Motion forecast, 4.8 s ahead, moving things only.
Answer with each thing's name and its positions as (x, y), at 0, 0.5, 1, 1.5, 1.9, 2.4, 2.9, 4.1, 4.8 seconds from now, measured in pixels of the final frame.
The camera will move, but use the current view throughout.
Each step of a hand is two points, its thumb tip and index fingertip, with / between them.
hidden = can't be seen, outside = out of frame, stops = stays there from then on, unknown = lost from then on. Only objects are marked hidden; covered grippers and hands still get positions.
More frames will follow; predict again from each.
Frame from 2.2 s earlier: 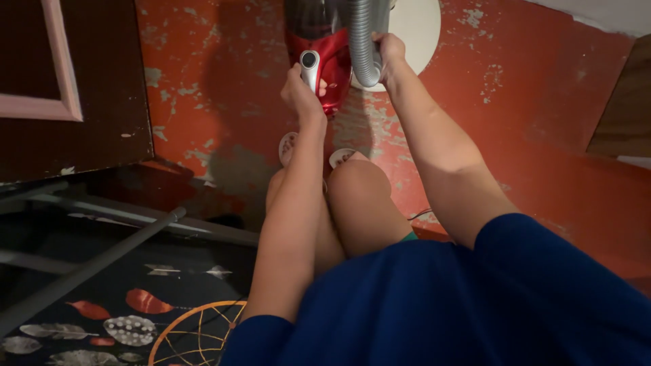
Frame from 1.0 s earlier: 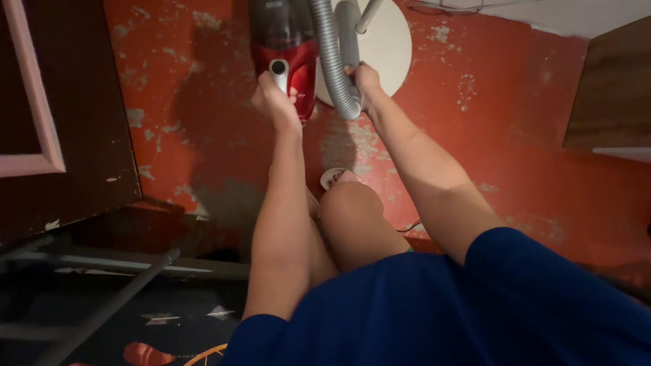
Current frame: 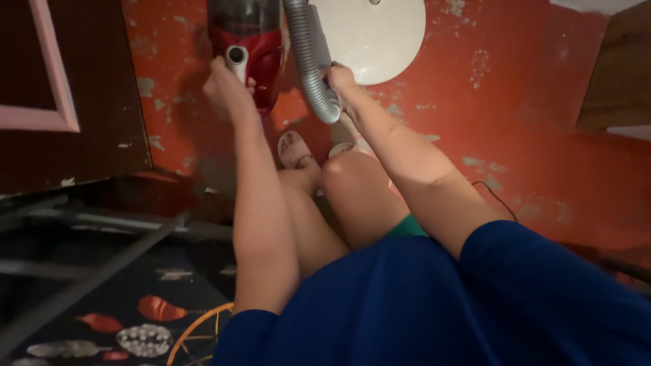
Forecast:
red handheld vacuum cleaner with grey hose: (247, 41) (246, 60) (276, 44) (276, 42) (274, 54) (290, 59) (297, 58) (306, 57) (309, 36)
left hand: (217, 57)/(241, 65) (211, 80)/(236, 88) (239, 63)/(262, 71) (240, 55)/(264, 67) (238, 65)/(263, 77) (254, 61)/(273, 76) (262, 60)/(283, 76) (270, 58)/(291, 75) (280, 49)/(299, 60)
right hand: (321, 74)/(319, 65) (326, 105)/(325, 100) (346, 78)/(342, 77) (342, 92)/(335, 97) (338, 117)/(332, 118) (346, 115)/(342, 117) (362, 115)/(359, 115) (362, 113)/(358, 101) (370, 71)/(368, 62)

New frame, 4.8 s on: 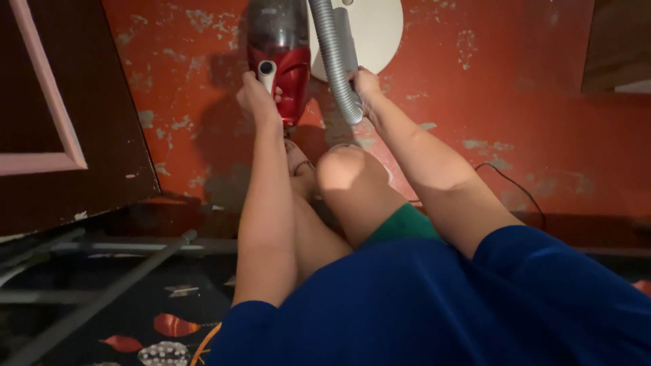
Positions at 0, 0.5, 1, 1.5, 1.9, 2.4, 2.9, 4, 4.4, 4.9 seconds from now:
red handheld vacuum cleaner with grey hose: (279, 53) (271, 45) (284, 51) (298, 46) (301, 40) (299, 41) (313, 39) (257, 46) (249, 46) (264, 39)
left hand: (249, 71)/(270, 78) (244, 60)/(263, 64) (251, 61)/(274, 73) (266, 58)/(289, 68) (273, 53)/(293, 60) (273, 53)/(294, 63) (285, 47)/(305, 59) (236, 63)/(262, 71) (222, 64)/(246, 65) (224, 47)/(251, 52)
right hand: (347, 76)/(345, 68) (331, 51)/(333, 45) (352, 87)/(354, 77) (365, 68)/(363, 62) (362, 50)/(362, 47) (366, 53)/(363, 53) (380, 40)/(374, 46) (323, 72)/(323, 71) (310, 43)/(299, 49) (323, 8)/(315, 9)

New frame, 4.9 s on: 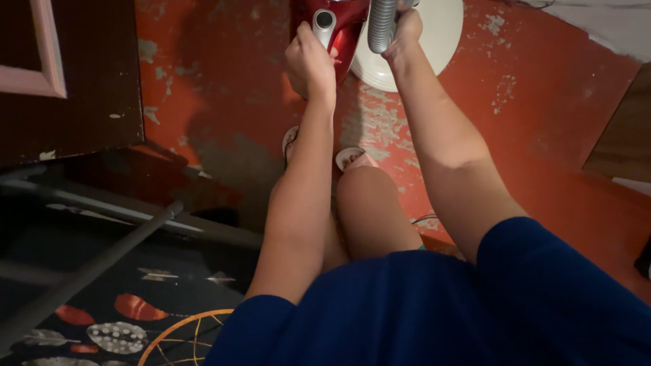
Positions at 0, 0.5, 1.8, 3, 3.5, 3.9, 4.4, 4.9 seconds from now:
red handheld vacuum cleaner with grey hose: (334, 18) (294, 21) (281, 35) (296, 32) (262, 13) (265, 32) (259, 69) (282, 76)
left hand: (301, 21)/(324, 34) (261, 25)/(288, 35) (251, 44)/(278, 53) (250, 15)/(282, 26) (228, 30)/(259, 39) (217, 32)/(247, 45) (208, 62)/(236, 80) (241, 75)/(250, 109)
right hand: (399, 4)/(391, 1) (367, 45)/(363, 47) (336, 37)/(349, 25) unknown

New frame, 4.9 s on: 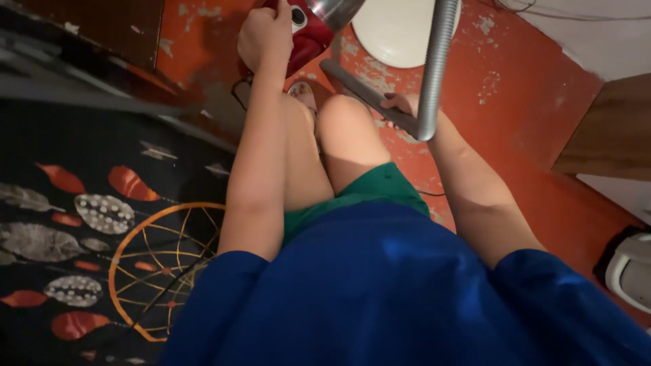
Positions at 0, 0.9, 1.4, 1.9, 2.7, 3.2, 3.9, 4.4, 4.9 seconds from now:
red handheld vacuum cleaner with grey hose: (310, 22) (304, 28) (249, 61) (224, 68) (213, 68) (214, 68) (211, 63) (233, 25) (262, 15)
left hand: outside/(281, 37) (259, 10)/(261, 26) unknown
right hand: (383, 102)/(383, 96) (348, 84)/(343, 78) (309, 79)/(305, 74) (285, 82)/(290, 86) (268, 87)/(273, 89) (271, 88)/(278, 90) (256, 69)/(262, 74) (269, 56)/(268, 55) (339, 51)/(335, 57)

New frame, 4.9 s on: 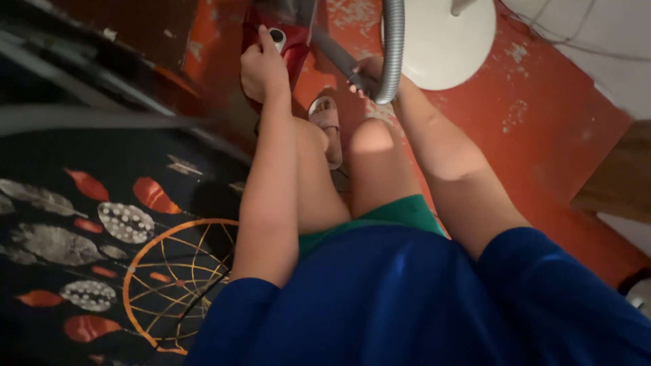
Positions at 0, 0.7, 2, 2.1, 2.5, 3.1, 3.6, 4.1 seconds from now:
red handheld vacuum cleaner with grey hose: (281, 30) (330, 46) (332, 6) (341, 6) outside outside outside outside
white pedestal fan with round base: (442, 30) (442, 30) (442, 30) (442, 30) (442, 30) (442, 30) (421, 31) (412, 30)
left hand: (262, 26)/(270, 48) (330, 38)/(320, 62) (360, 52)/(328, 40) (375, 57)/(344, 48) (409, 64)/(367, 33) outside outside outside
right hand: (355, 69)/(350, 74) (385, 106)/(378, 101) (365, 47)/(352, 45) (371, 47)/(357, 50) (381, 48)/(373, 55) (437, 10)/(465, 1) outside outside

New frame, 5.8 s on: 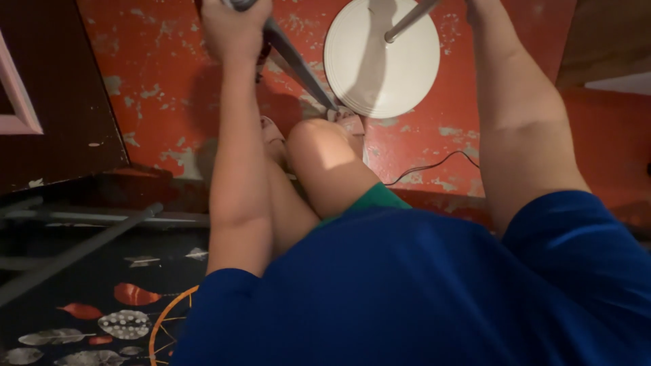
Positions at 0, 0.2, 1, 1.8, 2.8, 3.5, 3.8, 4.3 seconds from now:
red handheld vacuum cleaner with grey hose: (229, 8) (218, 20) (183, 40) (204, 36) (227, 30) (233, 2) (220, 14) (251, 37)
left hand: outside (255, 19)/(225, 8) (239, 63)/(207, 60) (259, 59)/(220, 53) (275, 60)/(241, 51) (278, 64)/(244, 55) (189, 39)/(218, 46) (223, 51)/(232, 72)

